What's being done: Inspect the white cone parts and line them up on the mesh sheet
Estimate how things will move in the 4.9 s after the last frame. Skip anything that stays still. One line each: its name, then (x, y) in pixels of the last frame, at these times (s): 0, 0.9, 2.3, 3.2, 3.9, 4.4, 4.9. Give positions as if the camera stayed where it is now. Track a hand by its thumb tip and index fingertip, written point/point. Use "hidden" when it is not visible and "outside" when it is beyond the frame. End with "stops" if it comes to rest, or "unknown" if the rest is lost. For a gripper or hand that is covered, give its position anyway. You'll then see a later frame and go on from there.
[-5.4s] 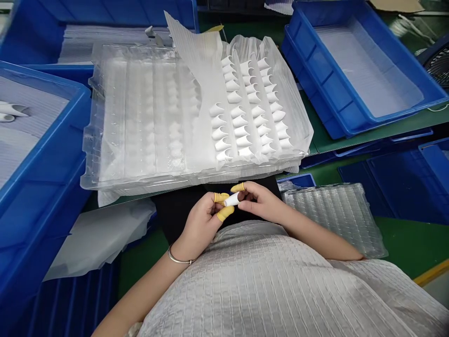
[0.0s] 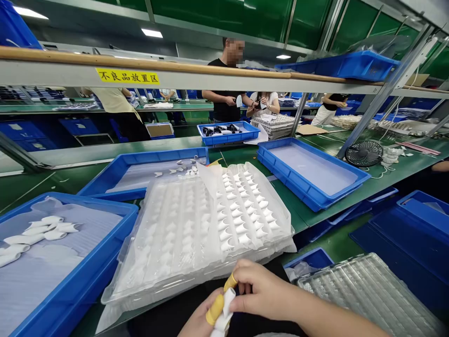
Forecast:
white cone part: (229, 300) (232, 291) (238, 291) (196, 184) hidden hidden hidden
white cone part: (220, 326) (219, 328) (225, 311) hidden (200, 311) (217, 299) (227, 300)
left hand: (227, 294)/(233, 309) (233, 294)/(231, 303) (242, 304)/(235, 293) unknown
right hand: (227, 318)/(232, 300) (234, 298)/(235, 297) (244, 263)/(248, 279) (199, 183)/(204, 186) (188, 242)/(194, 247) (222, 297)/(227, 292) (227, 294)/(234, 297)

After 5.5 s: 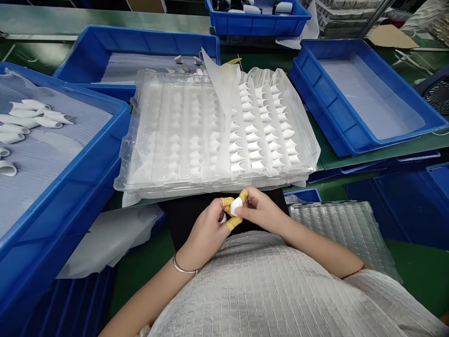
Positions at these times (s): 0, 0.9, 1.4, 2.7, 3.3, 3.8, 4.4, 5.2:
white cone part: (236, 206) (239, 209) (236, 205) (191, 104) hidden hidden hidden hidden
white cone part: (223, 218) (225, 220) (221, 217) (217, 213) (214, 221) (223, 224) (230, 218) hidden
left hand: (239, 216)/(233, 208) (238, 218)/(235, 210) (235, 213)/(232, 206) (224, 214)/(223, 203) (208, 215)/(206, 191) (228, 222)/(219, 194) (234, 221)/(233, 192) (213, 215)/(213, 209)
right hand: (232, 211)/(242, 207) (239, 207)/(237, 204) (238, 215)/(236, 196) (193, 102)/(203, 111) (165, 155)/(170, 157) (226, 222)/(225, 222) (236, 221)/(241, 225) (248, 215)/(250, 216)

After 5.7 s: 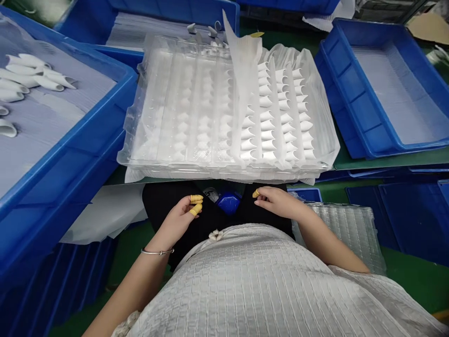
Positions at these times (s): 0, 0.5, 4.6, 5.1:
left hand: (202, 205)/(202, 199) (186, 225)/(188, 214) unknown
right hand: (257, 203)/(256, 202) (246, 211)/(245, 207) (235, 211)/(231, 209) (224, 198)/(218, 193)

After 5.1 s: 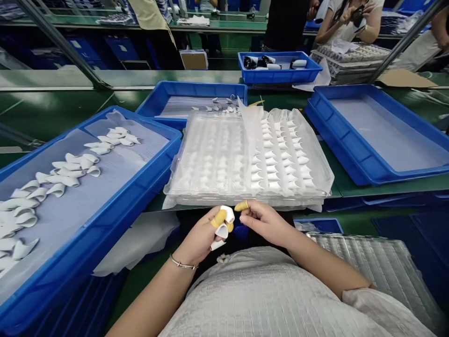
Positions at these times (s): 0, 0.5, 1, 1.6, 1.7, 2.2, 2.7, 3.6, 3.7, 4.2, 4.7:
white cone part: (228, 213) (244, 217) (246, 219) (250, 228) (250, 228) (246, 222) (250, 227) (249, 224) (247, 223) (249, 220) (250, 227)
white cone part: (222, 230) (225, 231) (231, 230) (235, 236) (235, 236) (231, 232) (235, 235) (239, 237) (238, 237) (235, 233) (236, 237)
white cone part: (217, 244) (227, 248) hidden hidden hidden hidden hidden hidden hidden hidden hidden
left hand: (227, 207)/(229, 221) (231, 209)/(239, 216) (248, 228)/(245, 218) (251, 238)/(247, 231) (250, 237)/(247, 230) (246, 230)/(242, 224) (248, 234)/(242, 232) (243, 222)/(242, 228) (242, 220)/(240, 226) (249, 229)/(245, 221) (252, 235)/(254, 222)
right hand: (240, 219)/(235, 215) (246, 216)/(249, 220) (248, 218)/(251, 221) (253, 211)/(251, 220) (251, 220)/(249, 222) (251, 231)/(247, 216) (253, 209)/(252, 224) (250, 222)/(250, 226) (250, 221)/(250, 225) (253, 223)/(249, 216) (255, 224)/(253, 228)

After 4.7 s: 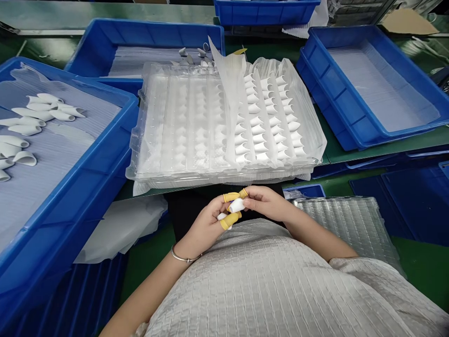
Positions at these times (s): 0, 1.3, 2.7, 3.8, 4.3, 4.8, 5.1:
white cone part: (236, 205) (236, 203) (235, 203) (236, 202) (188, 58) hidden hidden
white cone part: (222, 217) (224, 216) (223, 215) (222, 215) (203, 210) (195, 203) (208, 192)
white cone part: hidden hidden hidden hidden (204, 225) (187, 228) hidden
left hand: (238, 214)/(241, 199) (236, 213)/(227, 210) (235, 212)/(225, 210) (237, 212)/(231, 204) (213, 215)/(212, 203) (196, 201)/(206, 190) (214, 197)/(217, 180)
right hand: (241, 202)/(239, 205) (236, 212)/(238, 206) (236, 214)/(237, 206) (235, 206)/(239, 207) (188, 58)/(199, 64) (180, 104)/(187, 112) (217, 197)/(220, 197)

